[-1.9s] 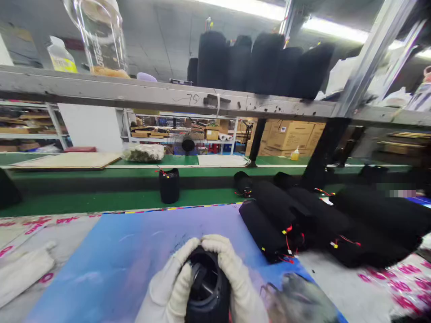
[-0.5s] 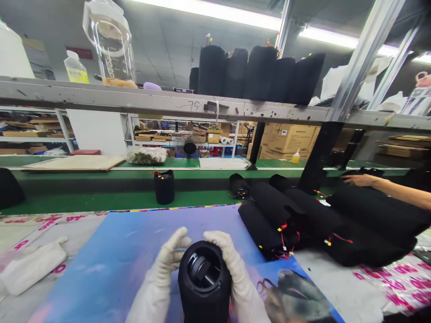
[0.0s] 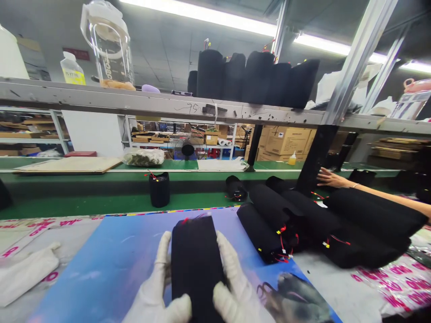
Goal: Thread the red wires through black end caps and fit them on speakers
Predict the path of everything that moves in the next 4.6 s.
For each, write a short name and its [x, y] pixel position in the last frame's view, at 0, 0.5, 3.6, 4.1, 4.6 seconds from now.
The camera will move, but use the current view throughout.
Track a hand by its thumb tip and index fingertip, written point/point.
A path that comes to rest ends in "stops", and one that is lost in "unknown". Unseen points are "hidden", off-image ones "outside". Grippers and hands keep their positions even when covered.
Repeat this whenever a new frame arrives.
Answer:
black fabric-covered speaker with red wires: [197, 267] [191, 286] [192, 281] [193, 284] [194, 285]
left hand: [182, 266]/[170, 233] [169, 257]/[192, 253] unknown
right hand: [214, 280]/[217, 242] [211, 304]/[212, 262] [197, 293]/[193, 298] unknown

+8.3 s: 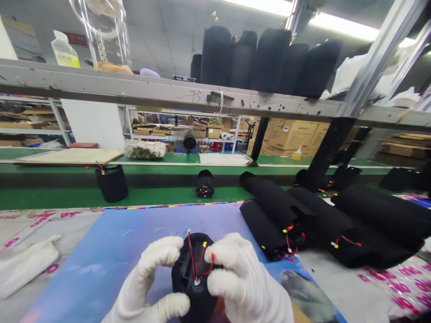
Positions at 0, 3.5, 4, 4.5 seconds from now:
black fabric-covered speaker with red wires: [195, 280] [150, 181] stops
black fabric-covered speaker with red wires: [320, 216] [320, 216] [320, 216] [249, 241]
black fabric-covered speaker with red wires: hidden [327, 224] [284, 226] [292, 217]
right hand: [212, 277]/[211, 290] [314, 209]/[317, 194] [272, 219]/[278, 206] [250, 225]/[257, 203]

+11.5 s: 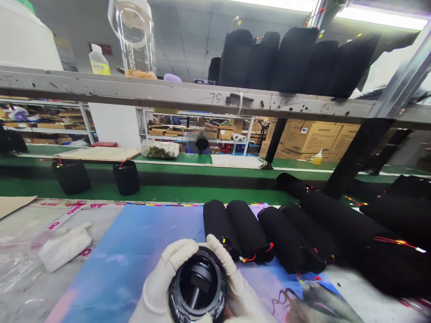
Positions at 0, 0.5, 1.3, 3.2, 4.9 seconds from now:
black fabric-covered speaker with red wires: [198, 287] [201, 286] [199, 289] [188, 281] [186, 278]
left hand: [202, 289]/[195, 248] [181, 277]/[186, 251] [174, 253]/[189, 236] unknown
right hand: [204, 266]/[200, 247] [224, 259]/[205, 248] [222, 267]/[207, 246] [229, 279]/[223, 248] [192, 244]/[196, 249]

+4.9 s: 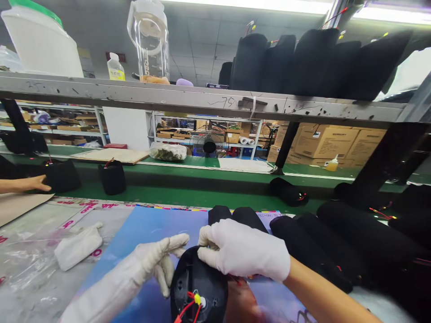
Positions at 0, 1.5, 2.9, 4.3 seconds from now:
black fabric-covered speaker with red wires: [199, 289] [199, 296] [204, 300] [200, 299]
right hand: [204, 252]/[208, 257] [217, 305]/[225, 308] [213, 307]/[219, 320] outside/[224, 321]

